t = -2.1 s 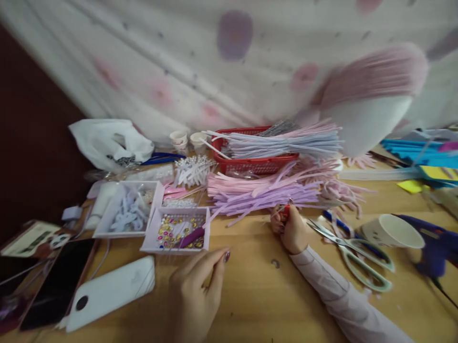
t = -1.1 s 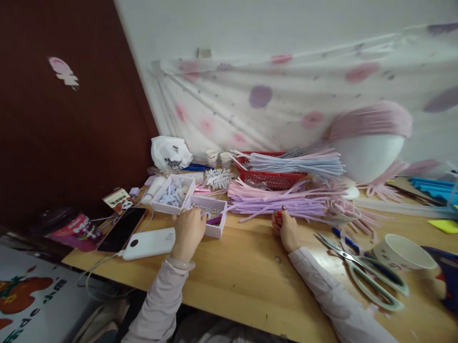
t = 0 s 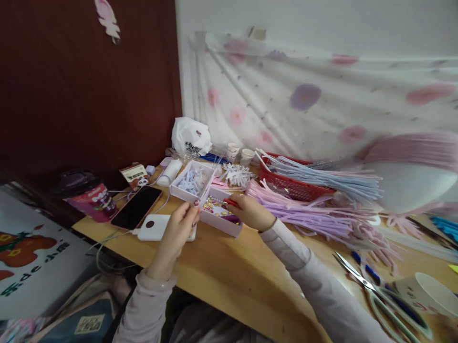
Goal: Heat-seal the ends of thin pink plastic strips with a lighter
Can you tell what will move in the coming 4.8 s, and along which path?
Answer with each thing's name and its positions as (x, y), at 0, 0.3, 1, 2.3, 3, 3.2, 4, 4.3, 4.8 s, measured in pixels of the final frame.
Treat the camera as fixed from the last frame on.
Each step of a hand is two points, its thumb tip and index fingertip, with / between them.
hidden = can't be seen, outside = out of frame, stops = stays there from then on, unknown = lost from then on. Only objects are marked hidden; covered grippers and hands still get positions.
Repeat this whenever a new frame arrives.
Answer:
bundle of thin pink plastic strips: (203, 193) (206, 216) (254, 239) (298, 189) (307, 189) (320, 184) (372, 184) (355, 178) (301, 193)
left hand: (200, 204)/(199, 214) (213, 201)/(210, 223) (266, 228)/(250, 253) (306, 208)/(305, 204) (308, 206)/(308, 206) (309, 208)/(305, 211) (287, 205)/(303, 214) (286, 205)/(299, 209) (284, 205)/(296, 211)
right hand: (226, 206)/(231, 212) (218, 203)/(219, 206) (250, 250)/(240, 242) (293, 194)/(285, 200) (304, 191)/(288, 200) (317, 187)/(299, 197) (347, 182)/(332, 196) (324, 185)/(312, 203) (294, 195)/(290, 209)

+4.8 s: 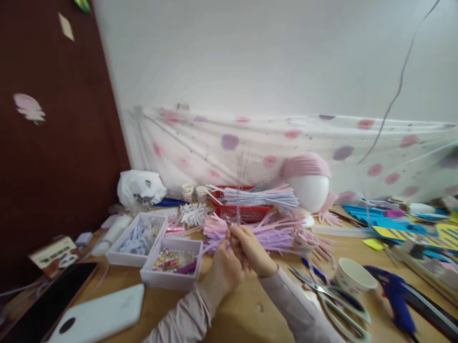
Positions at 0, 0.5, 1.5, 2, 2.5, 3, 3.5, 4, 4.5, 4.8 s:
bundle of thin pink plastic strips: (238, 217) (230, 250) (121, 271) hidden hidden hidden hidden hidden hidden hidden
thin pink plastic strip: hidden hidden hidden hidden hidden (231, 257) (218, 265) (206, 327) (207, 336) (207, 338)
left hand: (231, 233)/(241, 235) (231, 240)/(232, 240) (154, 248)/(161, 252) (162, 244)/(163, 248) (170, 229)/(172, 225) (221, 277)/(229, 271) (183, 282)/(185, 278) (201, 285)/(208, 277) (206, 289)/(213, 283) (206, 289)/(213, 283)
right hand: (227, 222)/(230, 237) (227, 252)/(234, 268) (225, 259)/(235, 276) (223, 262)/(233, 279) (228, 259)/(224, 267) (250, 247)/(244, 250) (246, 260)/(240, 267) (223, 327)/outside stops

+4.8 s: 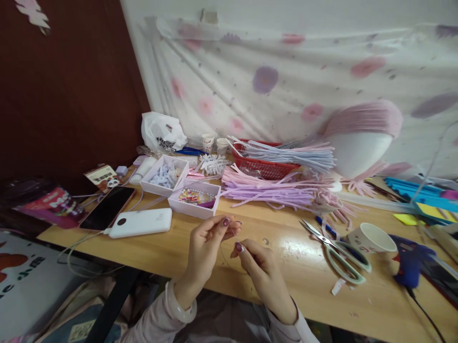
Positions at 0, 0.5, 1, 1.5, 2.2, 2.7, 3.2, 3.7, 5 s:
thin pink plastic strip: (223, 252) (225, 254) (225, 254) (224, 254) (226, 248) (222, 228) (227, 222) (226, 225) (233, 234)
left hand: (226, 221)/(232, 218) (228, 221)/(232, 218) (228, 221)/(232, 216) (226, 220)/(232, 216) (224, 212)/(227, 214) (219, 191)/(219, 191) (225, 190)/(223, 189) (225, 189)/(224, 189) (238, 204)/(241, 199)
right hand: (238, 246)/(232, 262) (236, 246)/(233, 264) (235, 248)/(230, 264) (235, 248)/(230, 265) (240, 243)/(235, 264) (247, 238)/(239, 257) (246, 240)/(237, 242) (237, 243)/(235, 245) (236, 249)/(226, 255)

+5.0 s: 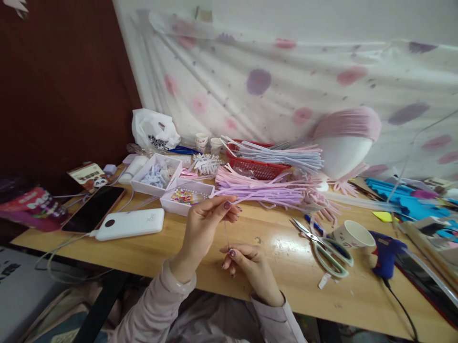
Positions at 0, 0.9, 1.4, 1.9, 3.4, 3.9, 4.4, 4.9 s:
thin pink plastic strip: (227, 233) (238, 237) (231, 238) (228, 236) (235, 232) stops
left hand: (232, 204)/(235, 199) (225, 207)/(229, 188) (229, 220)/(233, 212) (227, 213)/(228, 207) (237, 206)/(236, 202) stops
right hand: (229, 248)/(219, 254) (238, 241)/(228, 249) (232, 243)/(225, 252) (232, 249)/(225, 253) (241, 247)/(237, 268) (243, 245)/(240, 267) stops

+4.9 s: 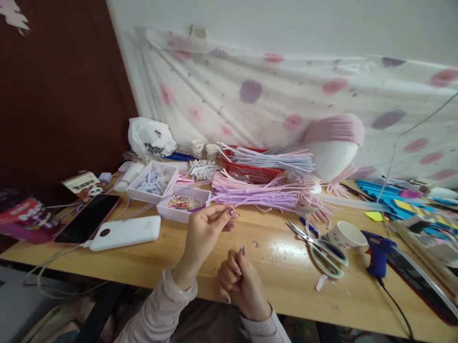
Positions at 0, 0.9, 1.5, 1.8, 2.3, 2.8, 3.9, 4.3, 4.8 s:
thin pink plastic strip: (233, 236) (233, 235) (244, 207) (241, 220) (254, 208) (262, 199) (262, 186) (260, 197) (257, 199)
left hand: (233, 210)/(233, 207) (231, 208)/(231, 207) (185, 189)/(188, 186) (184, 191)/(186, 188) (183, 186)/(186, 183) (259, 202)/(263, 202) (252, 175)/(252, 171) (264, 181)/(264, 181) (267, 184)/(270, 184)
right hand: (241, 248)/(236, 274) (239, 247)/(237, 269) (247, 202)/(250, 218) (243, 220)/(251, 235) (254, 208)/(258, 225) (270, 197)/(265, 197) (275, 198)/(265, 201) (261, 206)/(255, 217) (259, 208)/(252, 219)

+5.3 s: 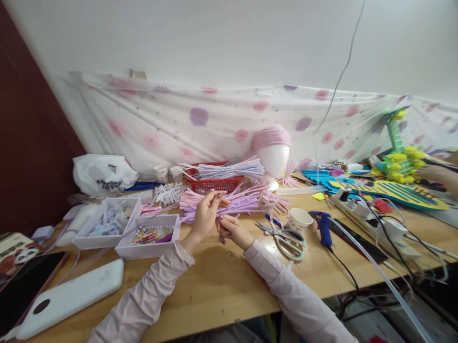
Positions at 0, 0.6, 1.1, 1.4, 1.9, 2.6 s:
thin pink plastic strip: (218, 210) (217, 210) (217, 203) (211, 200) (211, 199) (223, 206)
left hand: (220, 194)/(226, 193) (220, 194)/(225, 194) (211, 180)/(213, 183) (203, 177)/(202, 179) (206, 179)/(206, 181) (221, 189)/(221, 189)
right hand: (220, 217)/(220, 230) (219, 218)/(219, 230) (232, 205)/(222, 216) (228, 208)/(217, 210) (227, 209)/(221, 209) (226, 210)/(228, 222)

